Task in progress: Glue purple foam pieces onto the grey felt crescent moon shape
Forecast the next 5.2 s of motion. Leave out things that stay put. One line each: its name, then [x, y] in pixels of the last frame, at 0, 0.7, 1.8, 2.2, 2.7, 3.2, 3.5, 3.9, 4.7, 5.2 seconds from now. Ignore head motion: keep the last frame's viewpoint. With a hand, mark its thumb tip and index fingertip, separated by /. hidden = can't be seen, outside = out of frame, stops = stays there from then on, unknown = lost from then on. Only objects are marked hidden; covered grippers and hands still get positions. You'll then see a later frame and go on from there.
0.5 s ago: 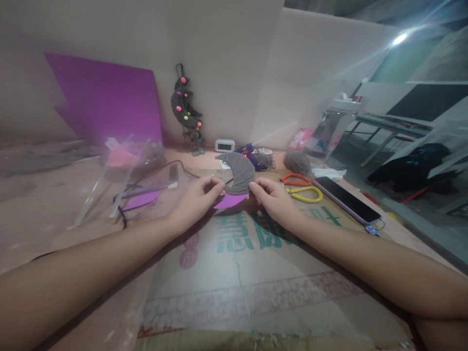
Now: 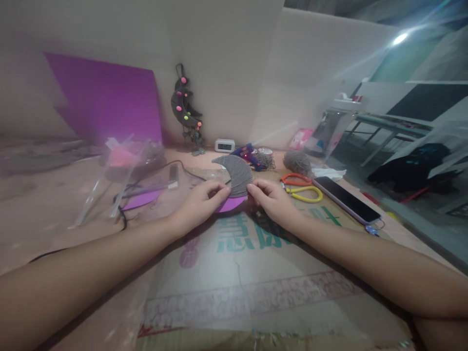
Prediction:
grey and purple crescent moon: [240, 177] [231, 175] [227, 173] [228, 175] [227, 178] [224, 175] [217, 171] stops
left hand: [231, 190]/[228, 200] [228, 186]/[226, 194] [224, 183]/[221, 192] [232, 191]/[230, 200] [233, 193]/[232, 203] [231, 188]/[229, 198] [226, 183]/[224, 193] stops
right hand: [248, 186]/[252, 200] [241, 197]/[242, 200] [245, 191]/[246, 201] [241, 196]/[248, 211] [240, 197]/[245, 208] [243, 191]/[244, 204] [246, 188]/[240, 191] [245, 191]/[245, 196] [248, 196]/[247, 193] [250, 197]/[249, 197]

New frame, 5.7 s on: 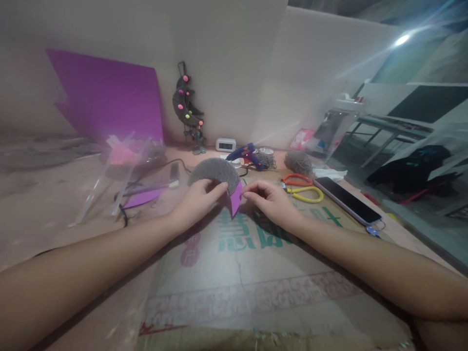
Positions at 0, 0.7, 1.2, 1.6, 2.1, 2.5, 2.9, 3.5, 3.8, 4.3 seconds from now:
grey and purple crescent moon: [221, 171] [221, 170] [222, 172] [222, 172] [226, 172] [228, 177] [221, 175] [221, 172] [220, 174] [221, 176]
left hand: [229, 183]/[228, 193] [228, 184]/[229, 194] [229, 185]/[228, 195] [230, 185]/[228, 194] [231, 186]/[228, 197] [233, 189]/[233, 191] [228, 182]/[234, 195] [228, 179]/[229, 183] [230, 181]/[229, 188] [229, 180]/[228, 190]
right hand: [245, 194]/[243, 196] [246, 196]/[245, 194] [250, 198]/[250, 199] [245, 194]/[244, 197] [241, 198]/[242, 204] [246, 202]/[245, 202] [243, 204]/[241, 203] [245, 190]/[246, 193] [250, 184]/[251, 189] [262, 169]/[259, 159]

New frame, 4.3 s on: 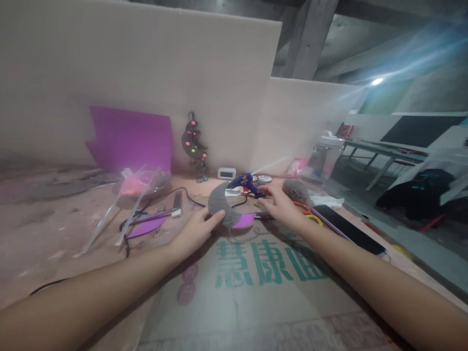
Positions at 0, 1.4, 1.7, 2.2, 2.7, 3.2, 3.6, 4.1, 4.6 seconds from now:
blue hot glue gun: [244, 181] [270, 229] [268, 230] [267, 229] [266, 228] [266, 228] [267, 227] stops
right hand: [259, 199]/[257, 188] [263, 232]/[266, 230] [259, 238]/[260, 234] [258, 237]/[263, 233] [258, 236]/[264, 235] [260, 235]/[264, 235] [261, 233]/[264, 232] [262, 233]/[267, 233] [265, 230]/[268, 231]

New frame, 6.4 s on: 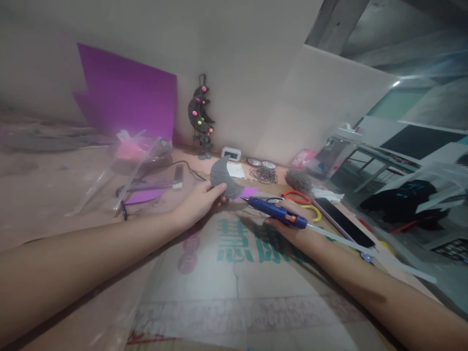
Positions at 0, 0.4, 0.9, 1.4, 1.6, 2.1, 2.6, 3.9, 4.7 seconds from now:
blue hot glue gun: [277, 212] [273, 213] [274, 213] [290, 197] [292, 193] [295, 177] [259, 156] [267, 165] [267, 165]
right hand: [267, 216]/[273, 216] [263, 219]/[268, 218] [264, 219]/[269, 219] [277, 200]/[273, 209] [279, 196]/[272, 205] [289, 184]/[284, 190] [260, 163]/[260, 165] [243, 218]/[241, 220] [257, 196]/[254, 196]

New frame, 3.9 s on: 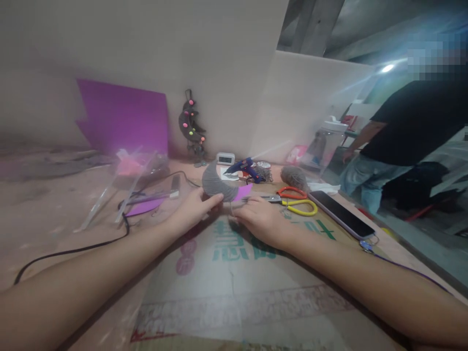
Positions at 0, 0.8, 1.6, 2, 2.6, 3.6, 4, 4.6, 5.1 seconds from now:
grey and purple crescent moon: [214, 186] [215, 186] [219, 196] [216, 189] [222, 184] [227, 184] stops
left hand: [223, 195]/[220, 203] [216, 193]/[216, 198] [214, 201]/[216, 202] [214, 195]/[214, 200] [220, 192]/[219, 186] [227, 205]/[225, 199] [222, 199]/[223, 198] [223, 199]/[223, 196] [220, 197]/[223, 197]
right hand: [236, 218]/[235, 221] [248, 196]/[246, 196] [245, 199]/[243, 201] [252, 192]/[245, 185] [243, 201]/[246, 210] [239, 209]/[242, 217] [238, 211]/[240, 218] stops

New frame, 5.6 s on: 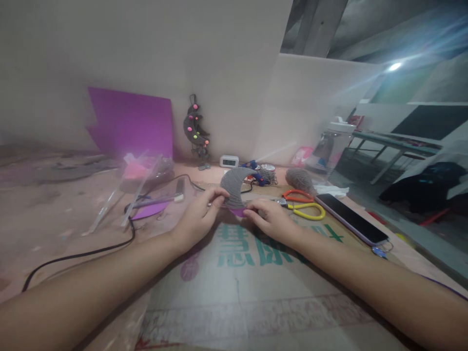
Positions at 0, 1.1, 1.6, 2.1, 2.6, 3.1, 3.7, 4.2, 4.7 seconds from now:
left hand: [223, 198]/[228, 197] [231, 203]/[233, 200] [234, 207]/[236, 202] [234, 207]/[238, 200] [232, 205]/[236, 200] [233, 207]/[237, 202] [233, 207]/[238, 201] [234, 208]/[238, 204] [234, 208]/[237, 208]
right hand: [245, 212]/[246, 218] [244, 213]/[248, 211] [246, 213]/[243, 215] [245, 214]/[244, 217] [244, 215]/[243, 209] [244, 216]/[241, 212] [244, 216]/[243, 213] stops

